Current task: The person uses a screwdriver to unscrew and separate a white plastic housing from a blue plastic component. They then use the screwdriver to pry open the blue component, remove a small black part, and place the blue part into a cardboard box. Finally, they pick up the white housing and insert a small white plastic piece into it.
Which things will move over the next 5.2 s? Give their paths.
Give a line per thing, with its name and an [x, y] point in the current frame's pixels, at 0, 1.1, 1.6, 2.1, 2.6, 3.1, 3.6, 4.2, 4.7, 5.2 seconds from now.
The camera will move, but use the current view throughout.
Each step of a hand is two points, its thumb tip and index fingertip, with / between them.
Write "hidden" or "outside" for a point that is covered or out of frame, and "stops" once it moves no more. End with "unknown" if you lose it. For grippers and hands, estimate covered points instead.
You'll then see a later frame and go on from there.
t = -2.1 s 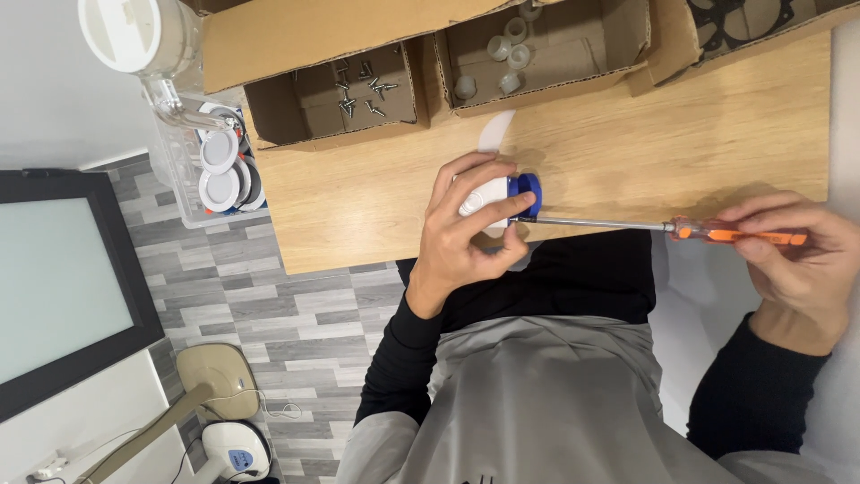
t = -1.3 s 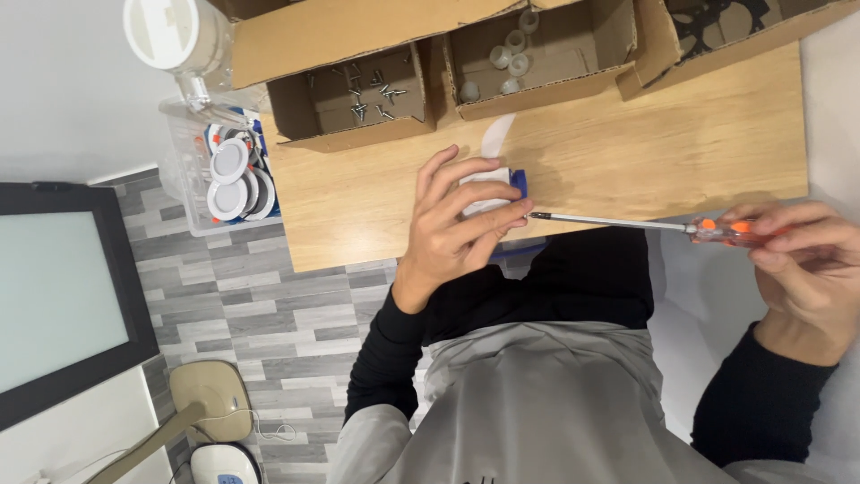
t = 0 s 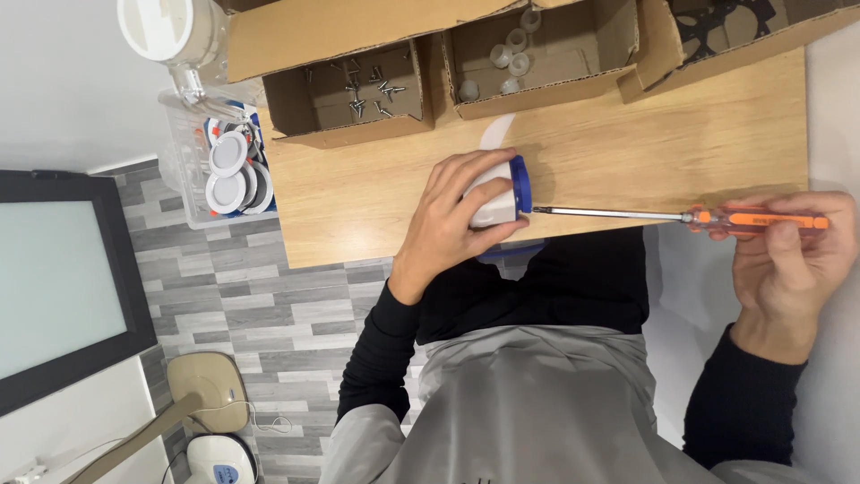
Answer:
orange-handled screwdriver: [688, 216] [668, 221] [666, 219] [664, 222] stops
left hand: [530, 219]/[510, 188] [524, 214]/[533, 193] [521, 211]/[533, 193] [516, 208]/[533, 193] [515, 212]/[531, 196] [511, 212]/[531, 196] [511, 212]/[531, 196] [519, 211]/[527, 195] [516, 208]/[525, 192] [508, 210]/[519, 197]
right hand: [780, 220]/[782, 208] [738, 212]/[745, 213] [725, 254]/[747, 211] [722, 231]/[747, 200] [737, 208]/[718, 196] [701, 248]/[728, 213] [699, 243]/[723, 232] [705, 237]/[721, 212] [720, 220]/[709, 206] [699, 243]/[712, 240]

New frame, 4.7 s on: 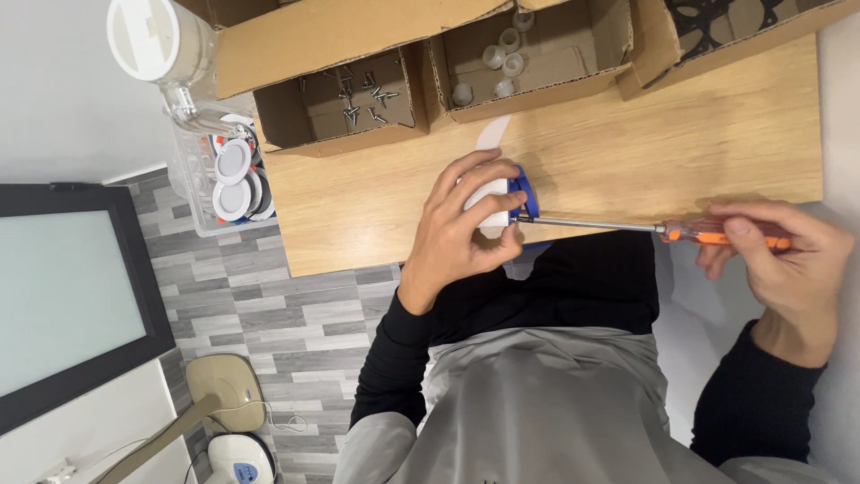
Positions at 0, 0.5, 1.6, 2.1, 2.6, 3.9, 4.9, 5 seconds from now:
orange-handled screwdriver: [664, 230] [666, 225] [656, 178] [616, 150] [597, 129] [547, 165] [568, 177] [568, 181]
white plastic housing: [486, 199] [485, 199] [478, 202] [475, 183] [483, 192] [433, 289] stops
blue socket with black back: [525, 195] [522, 197] [512, 199] [508, 183] [486, 187] [145, 346] outside outside
small metal screw: [515, 219] [512, 222] [349, 127] hidden hidden hidden hidden hidden
left hand: [513, 216]/[522, 201] [505, 218]/[516, 206] [363, 113]/[349, 135] [512, 214]/[525, 169] [507, 217]/[507, 148] [222, 354]/[109, 283] outside outside
right hand: [729, 221]/[717, 206] [708, 244]/[721, 241] [694, 197]/[710, 197] [657, 165]/[656, 160] [574, 171]/[579, 143] [714, 49]/[712, 24] [550, 181]/[534, 176] [570, 184]/[538, 167]

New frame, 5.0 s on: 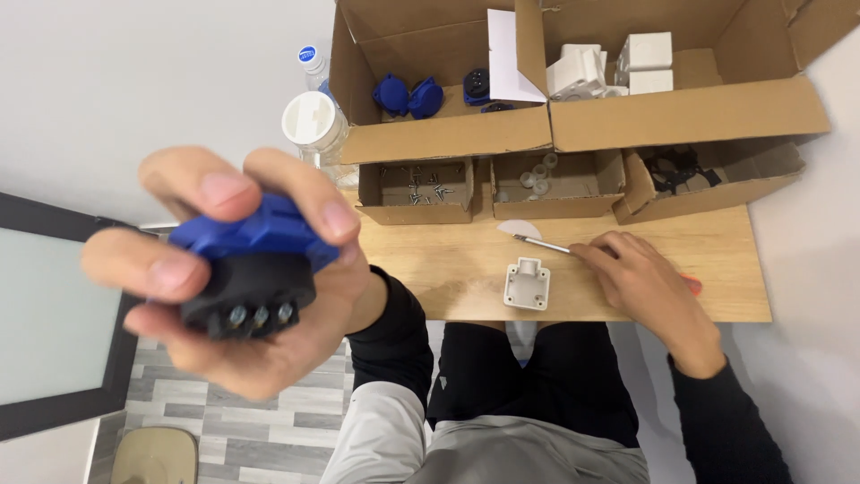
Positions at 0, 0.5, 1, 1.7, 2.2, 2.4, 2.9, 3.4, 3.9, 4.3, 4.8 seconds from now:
orange-handled screwdriver: [602, 259] [645, 165] [560, 137] [552, 141] [567, 139] [557, 143] [569, 126] [554, 142] [551, 144] [560, 121] [570, 140]
blue socket with black back: [253, 262] [326, 116] [376, 97] [403, 122] [379, 112] [387, 116] [430, 101] [412, 106] [406, 109] [427, 92] [393, 79]
left hand: [154, 306]/[201, 278] [274, 111]/[334, 82] [353, 79]/[410, 73] [398, 91]/[449, 104] [351, 82]/[405, 84] [362, 85]/[418, 89] [417, 54]/[465, 81] [399, 84]/[443, 79] [375, 79]/[432, 81] [407, 43]/[457, 74] [367, 49]/[413, 53]
right hand: [600, 267]/[576, 248] [675, 167]/[657, 155] [565, 129]/[616, 186] [599, 131]/[541, 137] [590, 136]/[560, 136] [568, 131]/[541, 136] [607, 106]/[547, 121] [608, 134]/[536, 133] [599, 144]/[528, 138] [580, 105]/[525, 123] [552, 147]/[512, 122]

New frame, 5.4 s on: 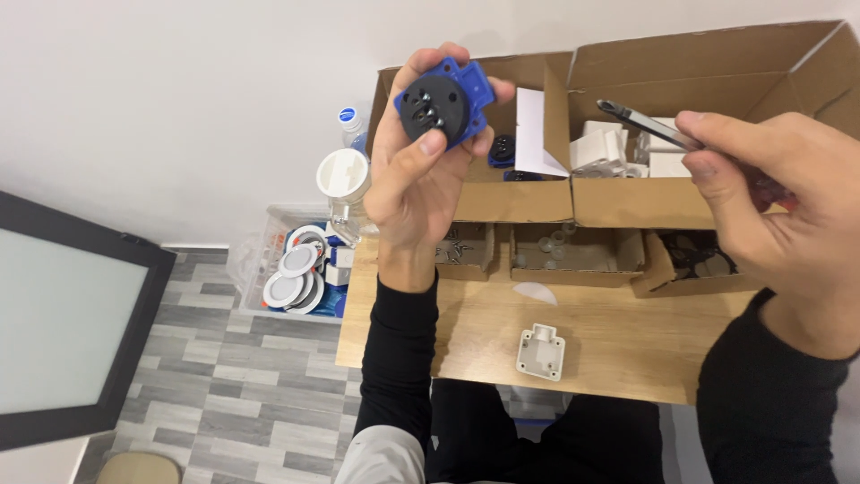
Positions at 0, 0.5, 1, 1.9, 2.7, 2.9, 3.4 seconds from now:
orange-handled screwdriver: [705, 151] [667, 197] [669, 227] [754, 205] [638, 253] [683, 254] [677, 226]
blue socket with black back: [442, 106] [503, 115] [558, 159] [571, 195] [566, 176] [572, 157] [581, 175]
left hand: [440, 138]/[443, 62] [461, 88]/[532, 82] [530, 155]/[577, 112] [542, 150]/[618, 156] [543, 169]/[601, 114] [571, 187]/[592, 106] [565, 186]/[598, 152]
right hand: [695, 147]/[692, 120] [624, 187]/[629, 157] [566, 236]/[630, 124] [654, 201]/[621, 173] [552, 219]/[590, 170] [589, 231]/[633, 148] [610, 178]/[619, 139]

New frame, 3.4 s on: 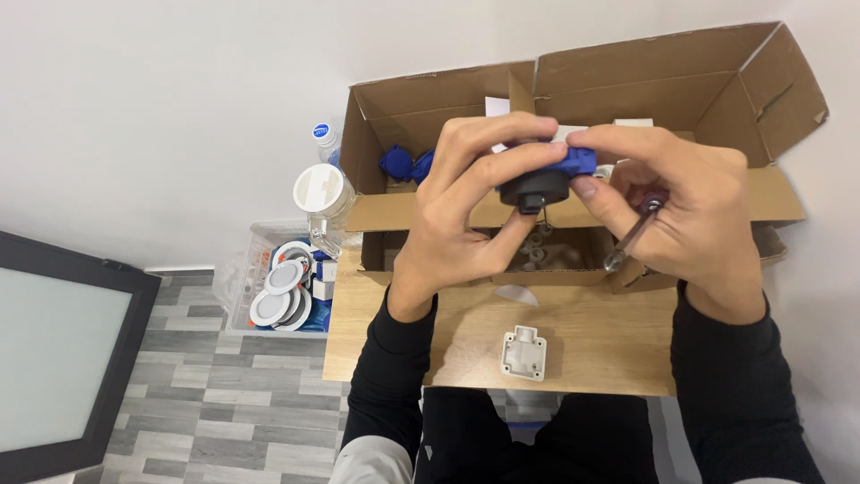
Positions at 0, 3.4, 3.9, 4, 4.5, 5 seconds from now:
orange-handled screwdriver: [642, 219] hidden [797, 292] [778, 268] [671, 242] [617, 295]
white plastic housing: [523, 354] [523, 354] [522, 364] [522, 365] [516, 330] [513, 323]
blue socket with black back: [543, 175] [460, 174] [460, 174] [460, 174] [460, 174] hidden
left hand: [533, 186]/[557, 151] [464, 150]/[458, 133] [512, 411]/[561, 352] [497, 371]/[541, 343] [528, 360]/[515, 303] [515, 348]/[520, 293]

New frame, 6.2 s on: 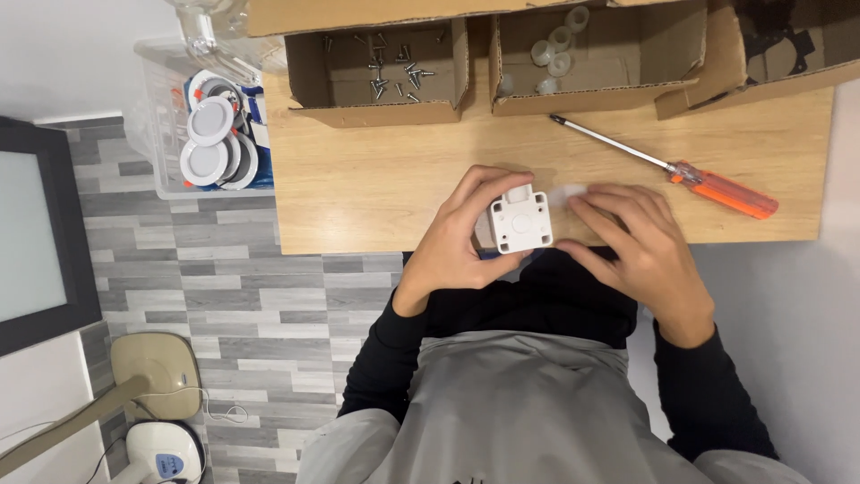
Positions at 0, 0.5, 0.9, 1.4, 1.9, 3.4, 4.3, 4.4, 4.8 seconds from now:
thin white plastic piece: [570, 196] [600, 239] [540, 202] [512, 188] [532, 184] [580, 188] [587, 183] [588, 183] [589, 190]
right hand: [565, 237]/[569, 201] [624, 229]/[618, 236] [565, 197]/[557, 184] [544, 197]/[531, 192] [544, 198]/[530, 196] [549, 210]/[540, 210] stops

